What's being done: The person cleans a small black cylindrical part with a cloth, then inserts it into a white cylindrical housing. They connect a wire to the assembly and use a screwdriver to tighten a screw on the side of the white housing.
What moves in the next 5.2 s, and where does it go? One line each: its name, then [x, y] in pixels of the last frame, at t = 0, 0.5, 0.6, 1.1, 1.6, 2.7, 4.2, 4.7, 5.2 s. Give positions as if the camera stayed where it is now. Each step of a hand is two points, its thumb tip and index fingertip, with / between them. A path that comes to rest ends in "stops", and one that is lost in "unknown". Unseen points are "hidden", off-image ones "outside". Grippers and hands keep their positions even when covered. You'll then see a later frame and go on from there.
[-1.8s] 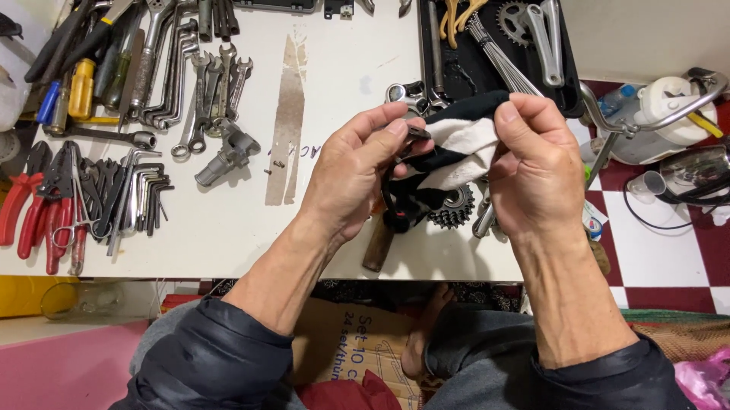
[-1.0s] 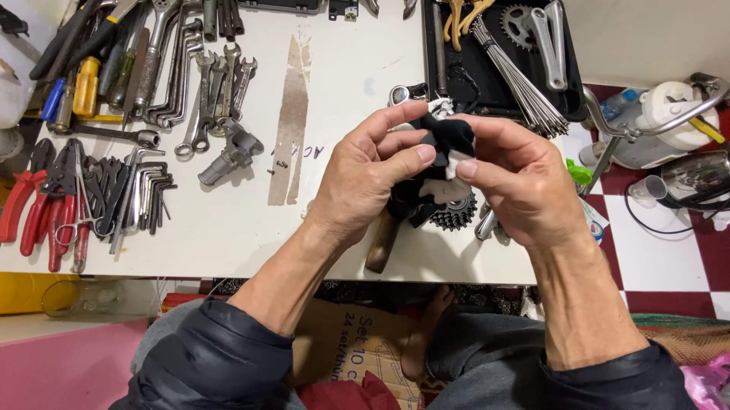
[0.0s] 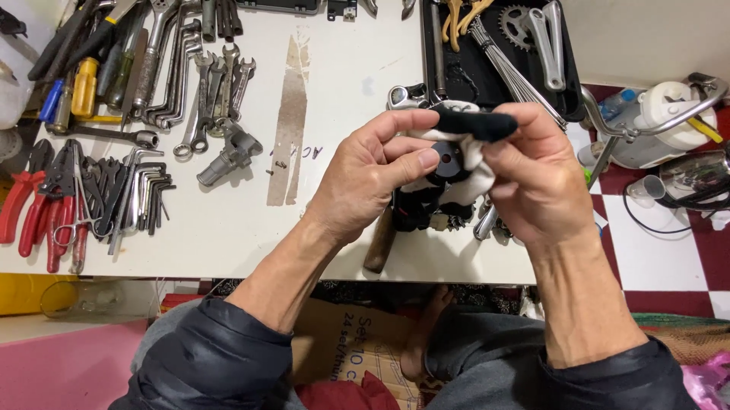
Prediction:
black and white striped cloth: [465, 157] [458, 165] [449, 169] [462, 166] [448, 197] [372, 217] stops
black round switch cap with cable: [445, 161] [444, 159] [432, 159] [442, 162] [426, 143] [393, 157] [339, 181] [338, 184] [352, 182]
left hand: [435, 157]/[438, 122] [436, 154]/[439, 123] [431, 148]/[435, 125] [437, 158]/[439, 128] [419, 144]/[429, 121] [389, 156]/[392, 150] [326, 230]/[311, 195] [327, 225]/[314, 196] [333, 222]/[323, 202]
right hand: [482, 148]/[486, 124] [468, 143]/[472, 126] [455, 164]/[458, 143] [470, 124]/[480, 116] [449, 150]/[443, 130] [399, 193]/[395, 141] [352, 192]/[352, 180] [349, 193]/[351, 186] [362, 187]/[368, 190]

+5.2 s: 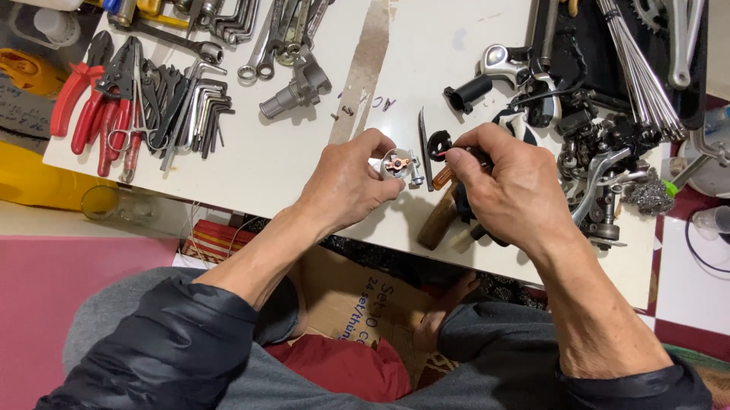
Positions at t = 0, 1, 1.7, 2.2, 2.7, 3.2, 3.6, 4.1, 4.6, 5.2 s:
black round switch cap with cable: [439, 146] [455, 143] [463, 140] [468, 137] [481, 125] [476, 129] [458, 142] [450, 149] stops
white cylindrical housing with copper contacts: [397, 164] [443, 165] [452, 167] [450, 163] [444, 153] [444, 149] [438, 148] stops
left hand: [402, 185]/[395, 161] [450, 193]/[437, 162] [455, 193]/[454, 157] [446, 184]/[454, 146] [442, 173]/[447, 135] [441, 170]/[446, 132] [442, 170]/[446, 131] [443, 173]/[446, 133] stops
right hand: [451, 154]/[452, 159] [463, 155]/[452, 156] [467, 152]/[461, 154] [480, 148]/[469, 134] [492, 145]/[491, 126] [484, 145]/[487, 123] [474, 155]/[469, 134] [470, 160]/[463, 142] [471, 161]/[463, 146] [473, 156]/[468, 141]

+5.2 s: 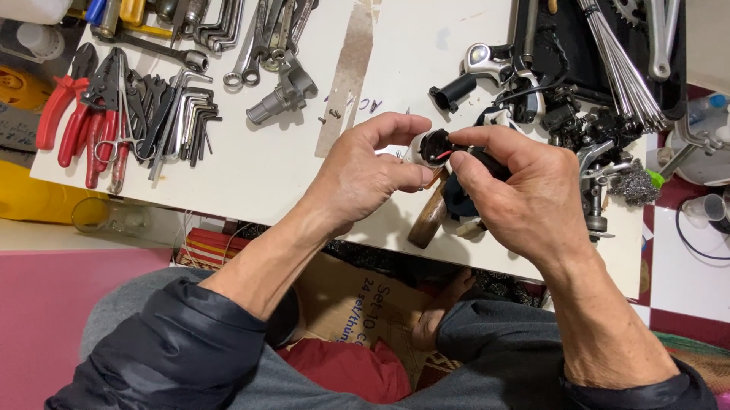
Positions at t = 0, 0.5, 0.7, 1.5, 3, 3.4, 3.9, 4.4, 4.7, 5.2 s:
black round switch cap with cable: [436, 147] [438, 146] [437, 146] [440, 151] [441, 150] [444, 148] [447, 146] [460, 131] stops
right hand: [456, 154]/[450, 140] [459, 154]/[451, 140] [457, 155]/[450, 141] [459, 154]/[452, 141] [465, 153]/[457, 145] [468, 152]/[460, 144] [468, 150]/[463, 140] [478, 143]/[479, 133] [476, 142]/[473, 138] [479, 133]/[471, 144]

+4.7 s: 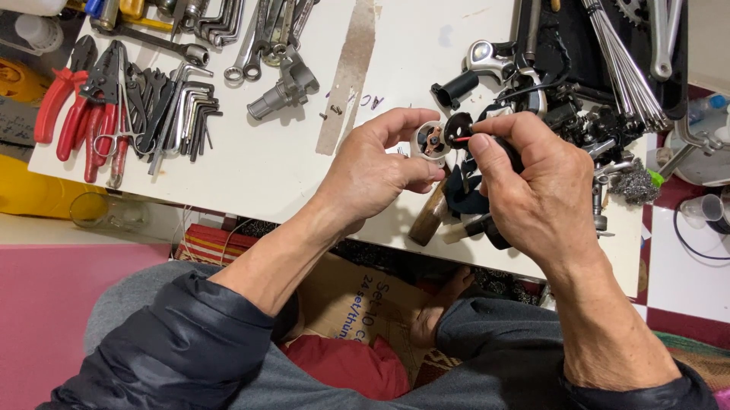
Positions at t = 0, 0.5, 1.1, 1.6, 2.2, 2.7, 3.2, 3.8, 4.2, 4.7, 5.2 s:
left hand: [442, 174]/[445, 120] [440, 172]/[444, 121] [443, 173]/[446, 125] [447, 175]/[446, 125] [446, 172]/[446, 122] [446, 173]/[448, 121] [447, 173]/[451, 118] [447, 140]/[455, 114] [443, 129]/[453, 111] [431, 125]/[451, 112] [434, 128]/[451, 118]
right hand: [479, 137]/[476, 133] [483, 128]/[474, 140] [478, 128]/[470, 134] [487, 126]/[479, 128] [487, 137]/[479, 126] [471, 145]/[466, 133] [468, 146]/[466, 135] [467, 153]/[469, 140] [469, 151]/[470, 138] [470, 146]/[471, 140] [477, 140]/[472, 140]

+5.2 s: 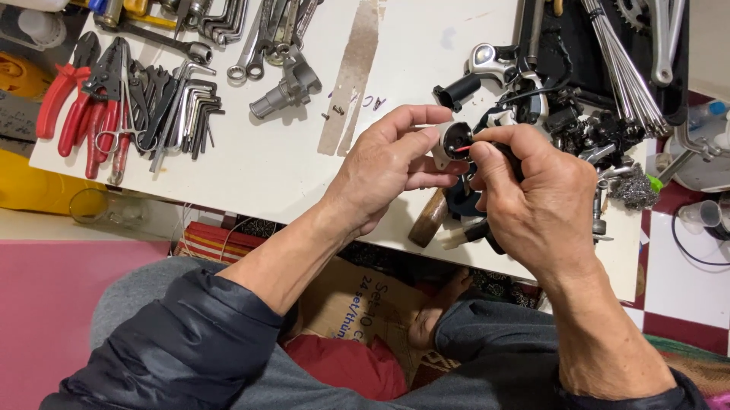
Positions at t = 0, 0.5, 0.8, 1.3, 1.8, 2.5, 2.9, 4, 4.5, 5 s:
black round switch cap with cable: [457, 141] [457, 141] [457, 143] [453, 149] [450, 156] [452, 165] [455, 165] [458, 175] stops
white cylindrical housing with copper contacts: [443, 145] [442, 152] [443, 157] [439, 163] [437, 170] [437, 178] [440, 179] [449, 164] stops
left hand: [437, 129]/[454, 119] [442, 127]/[452, 119] [449, 134]/[449, 124] [446, 135]/[452, 132] [444, 140]/[456, 141] [451, 146]/[464, 146] [452, 151]/[465, 147] [456, 169]/[466, 157] [461, 165]/[472, 159] [460, 168]/[472, 159]
right hand: [479, 142]/[474, 142] [479, 142]/[475, 146] [478, 144]/[473, 146] [475, 143]/[460, 157] [480, 144]/[471, 156] [463, 164]/[461, 151] [467, 173]/[461, 153] [470, 184]/[457, 168] stops

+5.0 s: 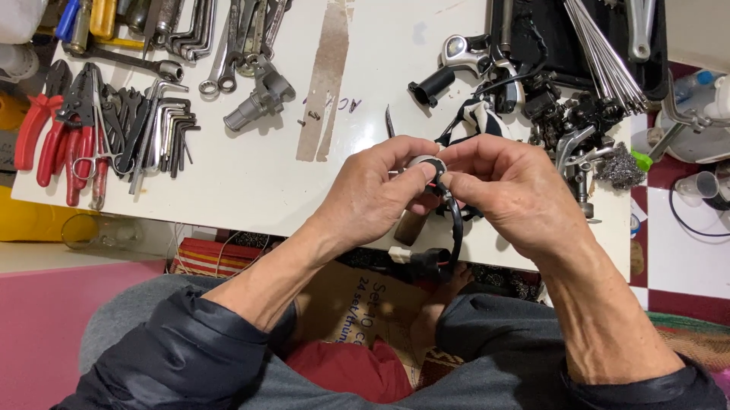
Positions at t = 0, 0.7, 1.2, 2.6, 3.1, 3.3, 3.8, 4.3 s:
black round switch cap with cable: [433, 172] [432, 172] [431, 179] [428, 188] [430, 171] [430, 170] [433, 177] [440, 161]
white cylindrical housing with copper contacts: [423, 161] [426, 163] [428, 169] [425, 178] [427, 160] [426, 159] [423, 167] [426, 153]
left hand: [431, 165]/[444, 156] [432, 165]/[448, 155] [431, 172]/[449, 166] [419, 191]/[445, 175] [430, 171]/[447, 153] [435, 168]/[443, 152] [422, 178]/[442, 165] [432, 175]/[445, 135]
right hand: [442, 179]/[433, 167] [443, 183]/[439, 172] [444, 193]/[441, 178] [448, 201]/[439, 181] [443, 179]/[442, 166] [442, 174]/[439, 168] [446, 173]/[432, 168] [448, 155]/[443, 148]

